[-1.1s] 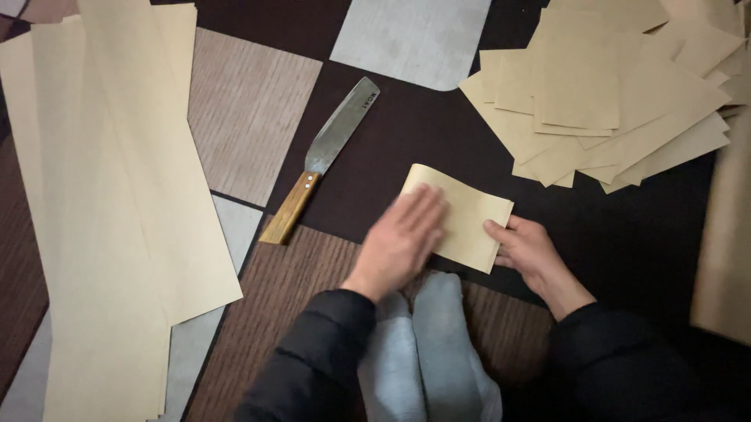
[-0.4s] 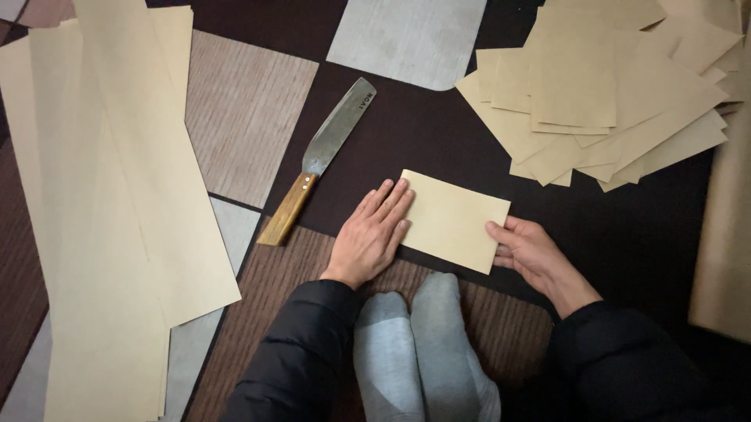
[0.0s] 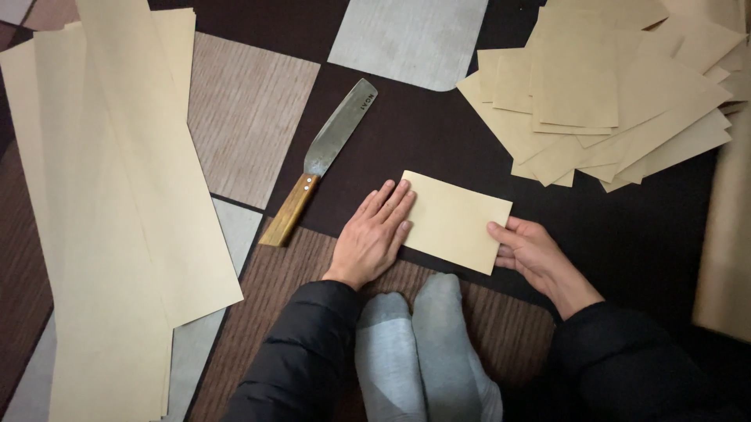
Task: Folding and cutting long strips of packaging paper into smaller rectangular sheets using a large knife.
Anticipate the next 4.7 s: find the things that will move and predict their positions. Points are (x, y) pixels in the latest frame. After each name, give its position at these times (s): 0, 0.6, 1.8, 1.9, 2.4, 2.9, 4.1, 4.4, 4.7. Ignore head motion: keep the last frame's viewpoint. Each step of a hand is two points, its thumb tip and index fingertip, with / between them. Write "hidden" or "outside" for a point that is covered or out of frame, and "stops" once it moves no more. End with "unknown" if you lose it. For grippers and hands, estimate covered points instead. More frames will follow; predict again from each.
folded tan paper: (447, 222) (448, 222) (449, 219) (451, 220) (458, 220) (466, 220) (479, 217) (517, 211) (534, 208)
large knife with wooden handle: (320, 159) (320, 159) (320, 159) (320, 159) (320, 159) (320, 159) (320, 159) (319, 159) (337, 175)
left hand: (408, 223)/(414, 190) (407, 223)/(412, 190) (401, 188)/(418, 162) (402, 191)/(418, 168) (409, 228)/(427, 184) (409, 238)/(423, 192) (373, 185)/(365, 168) (324, 197)/(300, 171) (340, 206)/(315, 184)
right hand: (489, 225)/(486, 222) (488, 224)/(485, 222) (492, 223)/(491, 223) (493, 223)/(492, 223) (501, 223)/(501, 221) (506, 225)/(507, 223) (497, 245)/(499, 252) (537, 235)/(521, 236) (559, 235)/(540, 231)

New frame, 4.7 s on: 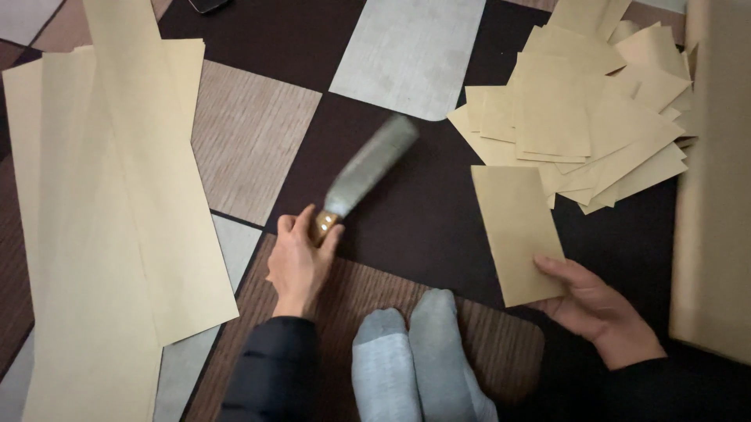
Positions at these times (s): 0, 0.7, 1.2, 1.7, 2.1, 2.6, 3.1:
folded tan paper: (519, 236) (546, 227) (540, 230) (503, 226) (503, 232) (501, 234) (508, 228)
large knife with wooden handle: (340, 202) (391, 228) (388, 230) (423, 230) (415, 210) (434, 222) (436, 225)
left hand: (338, 233)/(313, 212) (362, 263)/(351, 241) (361, 264)/(349, 241) (397, 263)/(388, 238) (396, 244)/(385, 218) (404, 253)/(397, 223) (402, 253)/(396, 223)
right hand: (543, 260)/(525, 258) (564, 258)/(540, 249) (559, 259)/(535, 252) (525, 255)/(519, 254) (525, 263)/(521, 265) (522, 261)/(520, 267) (529, 259)/(527, 264)

